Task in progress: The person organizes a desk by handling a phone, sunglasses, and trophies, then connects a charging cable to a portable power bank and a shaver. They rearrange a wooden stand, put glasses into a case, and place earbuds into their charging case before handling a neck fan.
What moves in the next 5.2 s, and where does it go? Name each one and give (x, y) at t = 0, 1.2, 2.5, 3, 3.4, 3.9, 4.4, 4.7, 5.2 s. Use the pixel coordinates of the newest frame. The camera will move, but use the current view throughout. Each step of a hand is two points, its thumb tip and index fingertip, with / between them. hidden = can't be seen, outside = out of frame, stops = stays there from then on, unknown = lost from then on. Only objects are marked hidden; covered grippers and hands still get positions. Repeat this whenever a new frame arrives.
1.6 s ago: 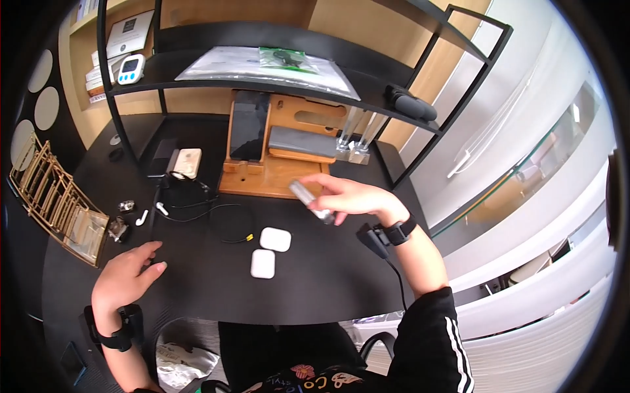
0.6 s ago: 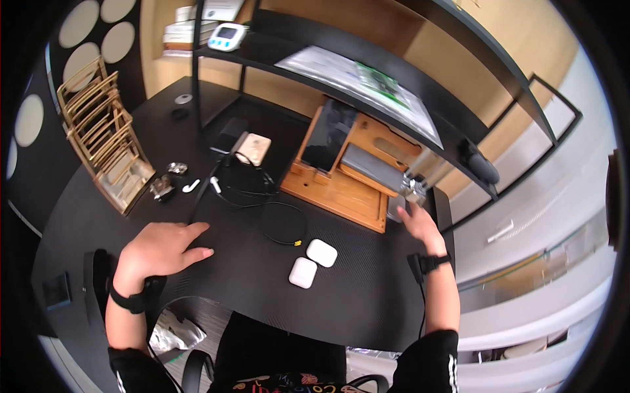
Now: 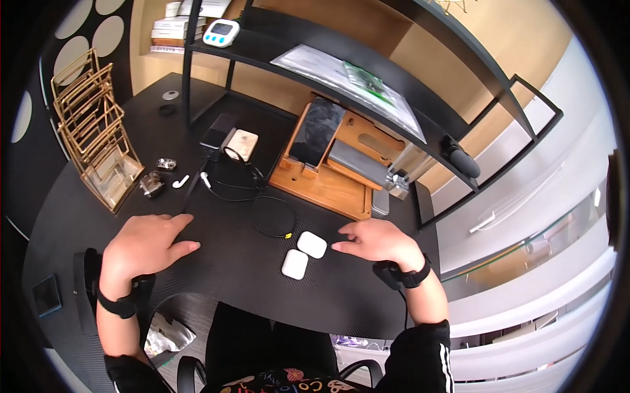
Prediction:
cream magnetic power bank: (241, 144) (236, 145) (332, 206) (413, 243) (422, 239) (406, 210) (418, 203) (410, 208) (416, 215)
left hand: (194, 246)/(186, 219) (199, 252)/(190, 225) (276, 329)/(295, 297) (399, 366)/(427, 345) (401, 366)/(419, 346) (378, 345)/(386, 329) (255, 303)/(245, 278) (244, 303)/(251, 273) (248, 305)/(256, 271)
right hand: (337, 249)/(347, 231) (226, 149)/(244, 139) (349, 198)/(325, 176) (431, 240)/(407, 219) (441, 233)/(416, 219) (412, 204)/(407, 201) (432, 205)/(413, 195) (424, 207)/(409, 201) (418, 213)/(423, 208)

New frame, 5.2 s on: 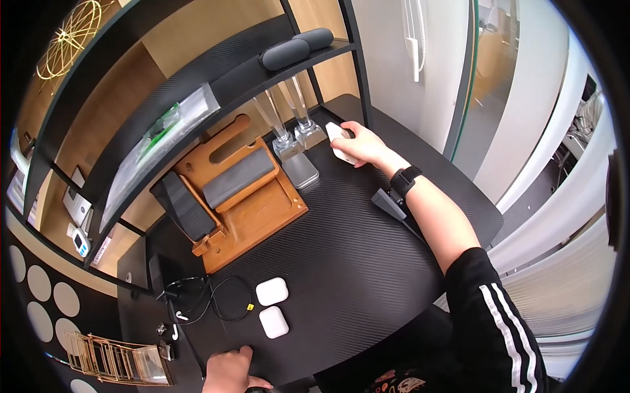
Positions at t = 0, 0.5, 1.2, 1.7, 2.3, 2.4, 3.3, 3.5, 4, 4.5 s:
cream magnetic power bank: (341, 142) (321, 156) (326, 159) (324, 154) (308, 168) stops
wide white earbud case: (272, 291) (272, 291) (272, 291) (272, 291) (272, 291) (272, 291) (269, 284) (266, 284) (246, 322) (249, 327)
left hand: (267, 384)/(247, 357) (266, 384)/(244, 358) (272, 387)/(243, 367) (267, 386)/(241, 366) (266, 381)/(245, 364) (267, 382)/(245, 365) (268, 378)/(242, 363) (263, 363)/(238, 356) (249, 352)/(231, 311) (251, 344)/(228, 306)
right hand: (333, 142)/(342, 125) (323, 168)/(332, 151) (338, 177)/(325, 151) (336, 168)/(324, 147) (316, 144)/(306, 142) (289, 183)/(275, 180) (275, 296)/(262, 280) (265, 295)/(265, 287) (258, 336)/(235, 315) (257, 338)/(231, 320)

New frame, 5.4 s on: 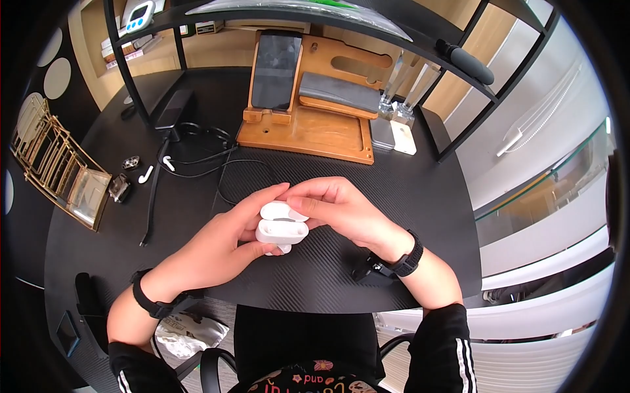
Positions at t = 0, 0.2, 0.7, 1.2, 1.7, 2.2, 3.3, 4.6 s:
wide white earbud case: (282, 227) (281, 226) (280, 230) (266, 220) (271, 226) (271, 226) (232, 233) (208, 235)
left hand: (272, 247)/(286, 185) (272, 247)/(286, 188) (269, 248)/(274, 189) (260, 230)/(270, 203) (265, 243)/(266, 209) (263, 243)/(274, 193) (247, 241)/(243, 219) (258, 216)/(275, 205)
right hand: (293, 201)/(275, 199) (293, 197)/(275, 198) (289, 225)/(274, 209) (285, 229)/(269, 206) (283, 232)/(273, 214) (286, 220)/(268, 202) (299, 258)/(289, 227) (280, 266)/(256, 210)

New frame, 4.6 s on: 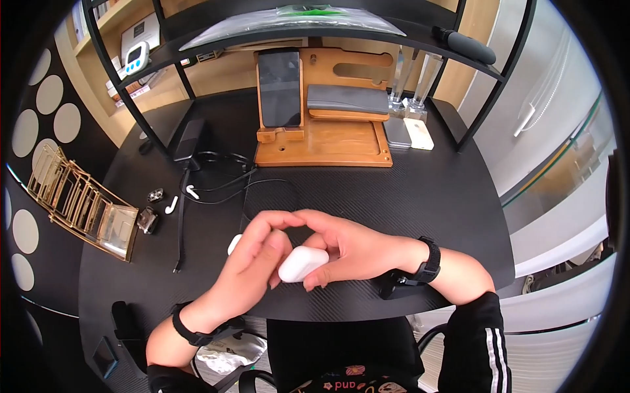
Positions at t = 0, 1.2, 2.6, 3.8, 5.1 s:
square white earbud case: (302, 264) (148, 255) (162, 273) (181, 270) (182, 270)
white earbud: (171, 205) (171, 205) (150, 199) (171, 268) (185, 265)
left hand: (280, 236)/(296, 223) (140, 241)/(161, 227) (146, 249)/(167, 256) (174, 261)/(190, 253) (174, 259)/(193, 252)
right hand: (307, 281)/(279, 229) (165, 247)/(151, 216) (149, 205)/(146, 198) (169, 265)/(166, 263) (189, 271)/(180, 260)

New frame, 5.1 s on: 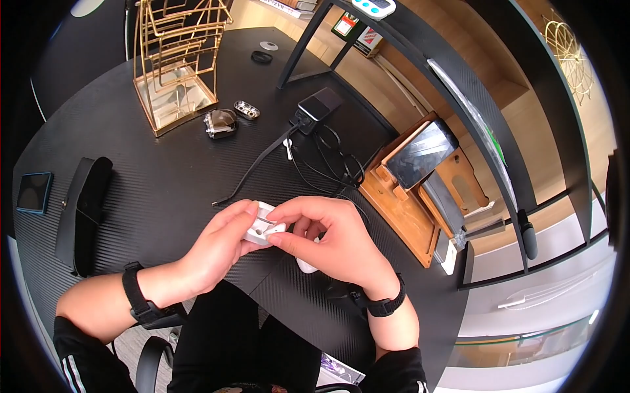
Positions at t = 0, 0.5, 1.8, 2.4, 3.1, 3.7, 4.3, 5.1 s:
square white earbud case: (260, 228) (260, 227) (260, 229) (256, 227) (257, 232) (271, 227) (270, 228) (274, 245)
white earbud: (275, 229) (274, 226) (273, 225) (263, 218) hidden hidden hidden hidden
white earbud: (288, 147) (288, 147) (288, 147) (288, 147) (288, 147) (289, 148) (351, 119) (300, 250)
left hand: (249, 204)/(273, 215) (251, 206)/(274, 213) (253, 204)/(277, 214) (244, 195)/(275, 212) (248, 198)/(276, 211) (262, 208)/(280, 217) (262, 207)/(279, 216) (263, 222)/(280, 232)
right hand: (274, 239)/(271, 218) (277, 235)/(281, 217) (277, 235)/(263, 213) (276, 230)/(263, 200) (274, 227)/(264, 211) (293, 143)/(298, 141) (343, 122)/(350, 114) (295, 257)/(290, 240)

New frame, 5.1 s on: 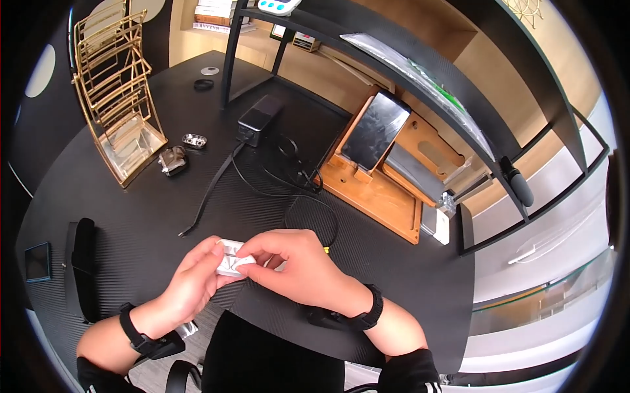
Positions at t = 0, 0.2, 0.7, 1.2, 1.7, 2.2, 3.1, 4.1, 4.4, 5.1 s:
square white earbud case: (231, 260) (233, 261) (236, 260) (235, 255) (257, 253) (389, 207) (375, 193) stops
left hand: (214, 242)/(235, 247) (220, 245)/(240, 252) (221, 245)/(242, 245) (241, 267)/(238, 227) (249, 277)/(246, 235) (247, 274)/(255, 254) (244, 271)/(252, 258) (243, 273)/(251, 257) (244, 274)/(255, 261) (249, 280)/(251, 283)
right hand: (246, 268)/(238, 253) (249, 269)/(241, 252) (249, 270)/(239, 241) (246, 283)/(244, 274) (268, 252)/(259, 230) (397, 202)/(394, 197) (371, 205)/(381, 177) (373, 201)/(378, 186) (376, 196)/(379, 183) (380, 194)/(382, 181)

